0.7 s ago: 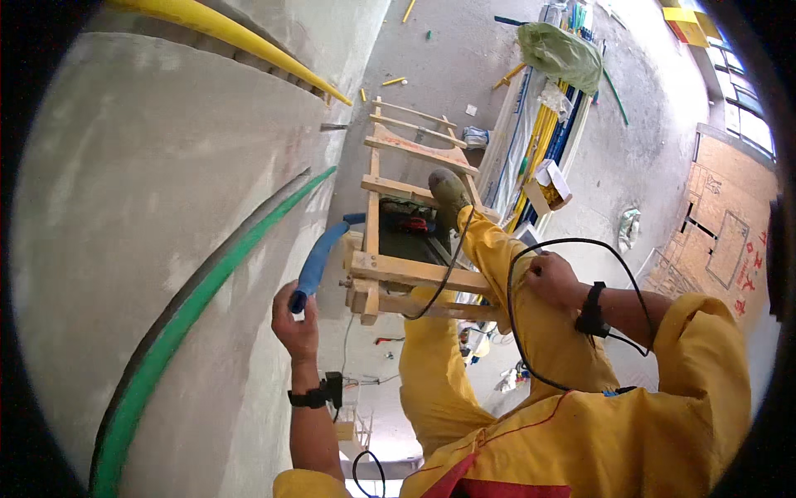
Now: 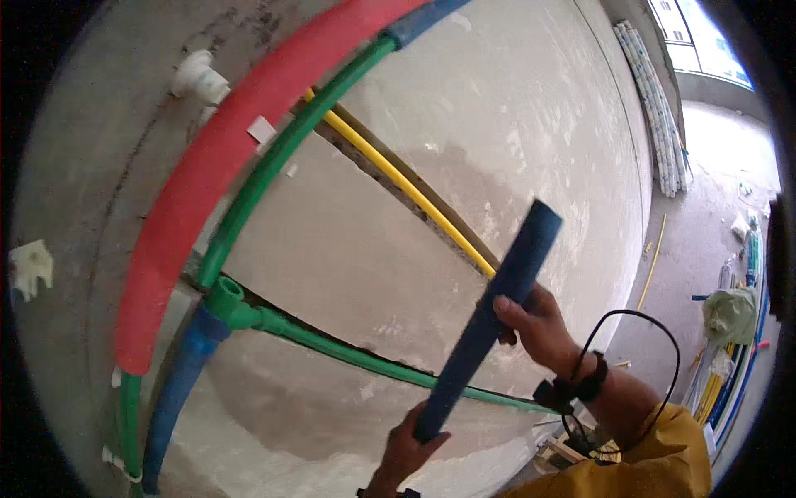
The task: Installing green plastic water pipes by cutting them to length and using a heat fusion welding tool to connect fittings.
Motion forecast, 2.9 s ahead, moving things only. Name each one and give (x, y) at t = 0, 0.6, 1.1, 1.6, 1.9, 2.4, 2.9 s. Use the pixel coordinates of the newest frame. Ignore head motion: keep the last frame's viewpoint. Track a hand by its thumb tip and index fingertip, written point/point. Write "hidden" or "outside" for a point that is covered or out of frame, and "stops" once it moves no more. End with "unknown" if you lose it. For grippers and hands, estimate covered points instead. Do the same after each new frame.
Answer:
blue foam pipe insulation sleeve: (488, 321) (298, 200) (359, 255) (455, 368) (477, 365) (423, 407) (427, 425)
left hand: (452, 434)/(425, 397) (237, 334)/(236, 323) (337, 409)/(316, 405) (450, 432)/(410, 403) (485, 390)/(455, 364) (375, 411)/(359, 409) (368, 473)/(313, 472)
right hand: (499, 311)/(494, 305) (385, 64)/(379, 87) (416, 125)/(406, 105) (491, 331)/(479, 293) (495, 356)/(490, 324) (489, 379)/(497, 357) (461, 372)/(460, 353)

